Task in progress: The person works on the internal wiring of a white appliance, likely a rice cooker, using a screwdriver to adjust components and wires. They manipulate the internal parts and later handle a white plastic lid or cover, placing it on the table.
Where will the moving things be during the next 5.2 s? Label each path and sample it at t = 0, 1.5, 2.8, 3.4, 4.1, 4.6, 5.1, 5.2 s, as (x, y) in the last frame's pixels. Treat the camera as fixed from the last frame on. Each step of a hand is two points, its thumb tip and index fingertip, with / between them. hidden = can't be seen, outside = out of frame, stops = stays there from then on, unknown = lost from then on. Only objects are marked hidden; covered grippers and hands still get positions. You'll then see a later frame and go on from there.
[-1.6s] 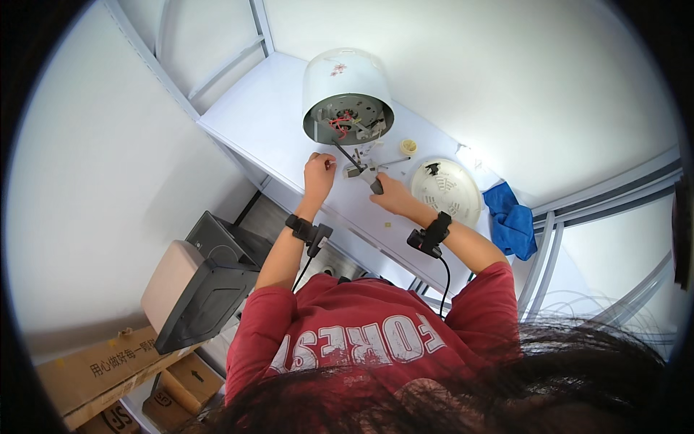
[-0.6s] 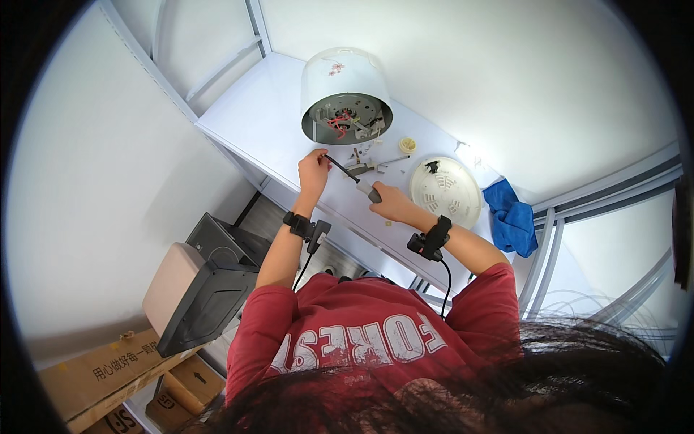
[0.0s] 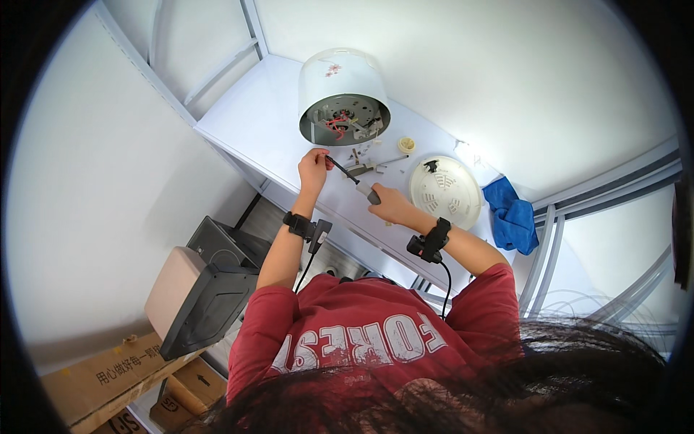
gray-handled screwdriver: (361, 186) (380, 163) (377, 150) (376, 140) (373, 131) (381, 126) stops
left hand: (321, 152)/(328, 153) (375, 131)/(373, 123) (370, 135)/(368, 120) (340, 118)/(349, 93) (346, 99)/(350, 74) stops
right hand: (373, 207)/(375, 196) (378, 181)/(389, 176) (373, 173)/(388, 159) (381, 166)/(393, 152) (379, 164)/(387, 145) (384, 157)/(400, 141) (388, 162)/(402, 144) (391, 161)/(404, 142)

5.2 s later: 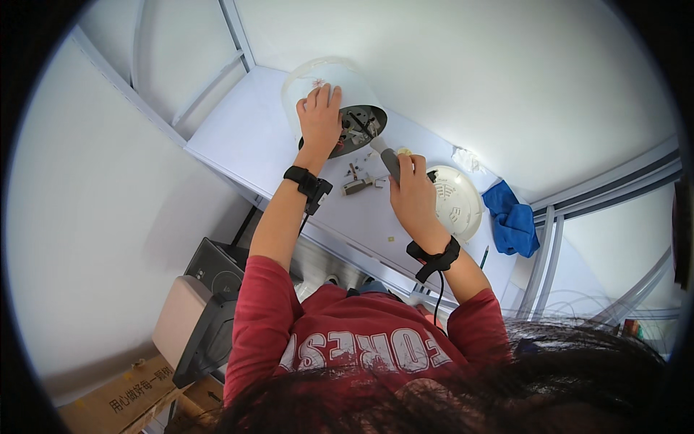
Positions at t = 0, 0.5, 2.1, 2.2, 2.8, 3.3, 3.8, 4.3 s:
right hand: (389, 177)/(401, 158) (384, 180)/(399, 163) (380, 175)/(399, 161) (380, 176)/(399, 162) (388, 169)/(396, 151) (384, 167)/(396, 150) (383, 176)/(401, 160) (391, 165)/(411, 177)

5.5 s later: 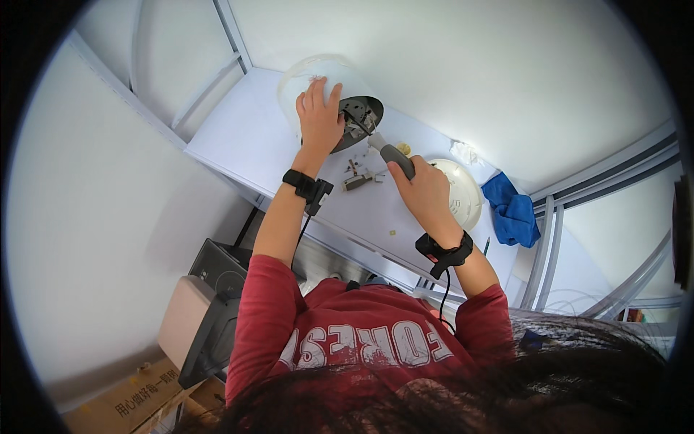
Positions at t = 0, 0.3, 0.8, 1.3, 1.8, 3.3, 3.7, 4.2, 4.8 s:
gray-handled screwdriver: (376, 141) (378, 153) (382, 167) (388, 170) (390, 173) (377, 144) (378, 144) (376, 142) (373, 138)
left hand: (338, 113)/(338, 86) (339, 130)/(333, 113) (339, 137)/(338, 132) (344, 139)/(346, 137) (348, 142)/(352, 137) unknown
right hand: (391, 165)/(408, 170) (394, 178)/(413, 184) (400, 191)/(417, 197) (405, 194)/(422, 198) (405, 198)/(423, 196) (388, 169)/(405, 169) (387, 169)/(404, 168) (385, 169)/(401, 165) (387, 169)/(401, 149)

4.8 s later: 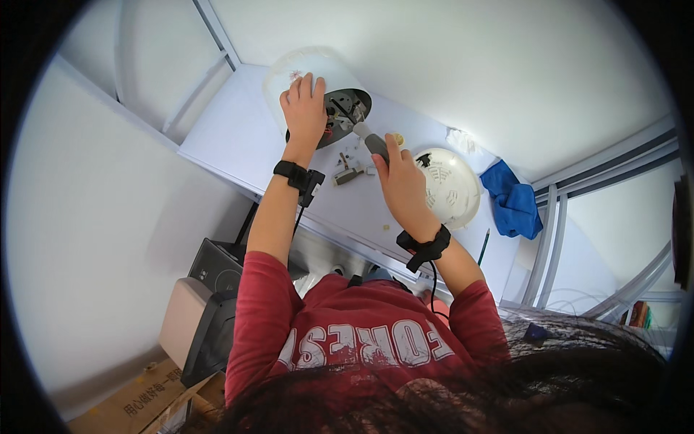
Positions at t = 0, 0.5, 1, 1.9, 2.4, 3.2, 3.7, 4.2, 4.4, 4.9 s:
gray-handled screwdriver: (361, 130) (363, 130) (359, 129) (360, 129) (355, 129) (350, 128) (352, 134) (343, 139) (347, 136) (351, 138)
right hand: (378, 162)/(392, 140) (372, 164)/(387, 145) (369, 163)/(383, 145) (373, 160)/(391, 144) (365, 159)/(385, 148) (359, 161)/(380, 153) (360, 160)/(379, 154) (356, 164)/(372, 168) (362, 155)/(374, 167) (373, 151)/(378, 160)

